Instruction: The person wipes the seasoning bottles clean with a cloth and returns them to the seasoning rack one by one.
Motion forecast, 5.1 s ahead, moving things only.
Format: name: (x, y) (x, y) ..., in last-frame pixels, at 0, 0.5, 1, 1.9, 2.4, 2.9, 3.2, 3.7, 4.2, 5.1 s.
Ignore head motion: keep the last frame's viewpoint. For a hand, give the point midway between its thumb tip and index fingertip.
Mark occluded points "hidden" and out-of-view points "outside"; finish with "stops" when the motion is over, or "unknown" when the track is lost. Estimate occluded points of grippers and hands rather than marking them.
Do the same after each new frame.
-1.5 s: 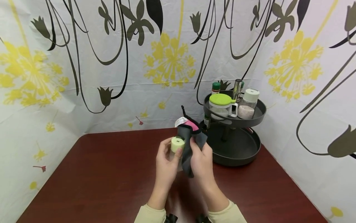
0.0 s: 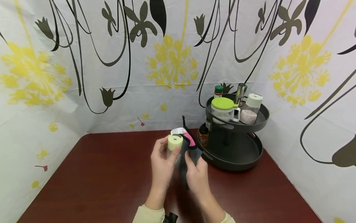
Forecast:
salt shaker with pale yellow cap: (175, 149) (174, 154) (173, 155) (171, 155) (166, 154) (165, 157) (166, 157) (169, 158) (167, 155) (167, 153)
dark gray and pink cloth: (188, 154) (187, 150) (186, 156) (184, 148) (178, 168) (180, 157) (177, 171) (182, 161) (184, 152) (182, 159)
left hand: (179, 142) (179, 148) (177, 148) (176, 147) (170, 147) (170, 150) (169, 149) (171, 150) (171, 146) (170, 145)
right hand: (190, 148) (189, 144) (188, 147) (187, 141) (180, 158) (181, 151) (180, 159) (184, 155) (187, 146) (181, 155)

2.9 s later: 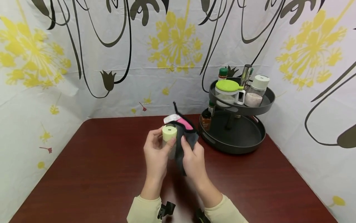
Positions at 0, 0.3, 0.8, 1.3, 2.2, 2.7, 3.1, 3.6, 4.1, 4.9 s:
salt shaker with pale yellow cap: (169, 141) (170, 141) (172, 142) (171, 139) (171, 136) (175, 141) stops
dark gray and pink cloth: (184, 141) (181, 155) (186, 145) (189, 136) (186, 143) (187, 152) (191, 137) (190, 146) stops
left hand: (174, 133) (173, 133) (175, 134) (175, 130) (174, 129) (180, 134) (181, 135) (180, 133) stops
right hand: (185, 135) (184, 143) (188, 139) (191, 129) (185, 139) (188, 139) (193, 133) (192, 135) (188, 138) (189, 138)

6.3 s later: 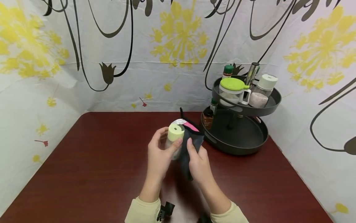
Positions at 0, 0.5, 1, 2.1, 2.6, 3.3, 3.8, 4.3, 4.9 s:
salt shaker with pale yellow cap: (175, 139) (184, 139) (183, 139) (179, 138) (179, 138) (181, 138) (182, 138) (175, 137) (182, 136)
dark gray and pink cloth: (189, 144) (200, 135) (199, 136) (191, 148) (194, 138) (197, 137) (196, 133) (191, 144) (198, 134)
left hand: (181, 134) (189, 135) (188, 134) (185, 133) (184, 133) (186, 133) (187, 132) (178, 128) (189, 132)
right hand: (190, 137) (202, 133) (201, 131) (194, 135) (195, 135) (198, 132) (199, 127) (192, 138) (198, 132)

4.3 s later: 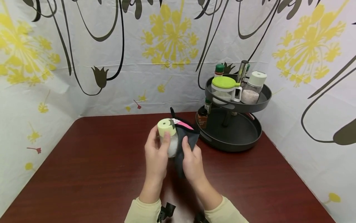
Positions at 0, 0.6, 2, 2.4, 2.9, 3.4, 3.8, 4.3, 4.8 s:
dark gray and pink cloth: (185, 142) (191, 131) (189, 129) (187, 148) (186, 138) (187, 130) (185, 145) (189, 136) (188, 150)
left hand: (170, 127) (181, 130) (180, 131) (180, 131) (175, 131) (178, 130) (177, 128) stops
right hand: (185, 136) (190, 130) (189, 126) (189, 135) (185, 132) (187, 126) (187, 133) (186, 134) (193, 132)

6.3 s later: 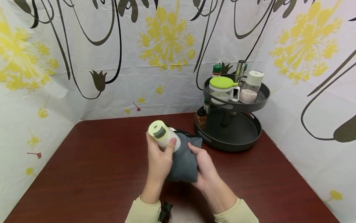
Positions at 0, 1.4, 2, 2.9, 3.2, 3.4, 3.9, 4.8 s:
dark gray and pink cloth: (184, 159) (190, 150) (189, 152) (185, 156) (189, 151) (182, 156) (182, 155) (185, 148)
right hand: (188, 141) (197, 137) (197, 137) (189, 139) (195, 133) (187, 138) (188, 139) (194, 132)

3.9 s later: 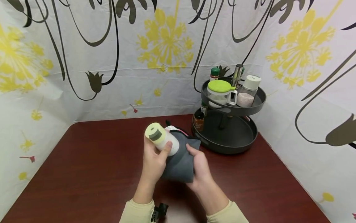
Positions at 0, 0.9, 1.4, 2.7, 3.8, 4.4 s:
salt shaker with pale yellow cap: (162, 139) (161, 139) (160, 139) (163, 139) (176, 142) (215, 127)
dark gray and pink cloth: (180, 158) (184, 152) (185, 153) (200, 152) (217, 174) (232, 183)
left hand: (169, 134) (167, 134) (167, 135) (170, 134) (183, 138) (222, 125)
right hand: (186, 142) (193, 136) (196, 136) (213, 135) (223, 157) (237, 167)

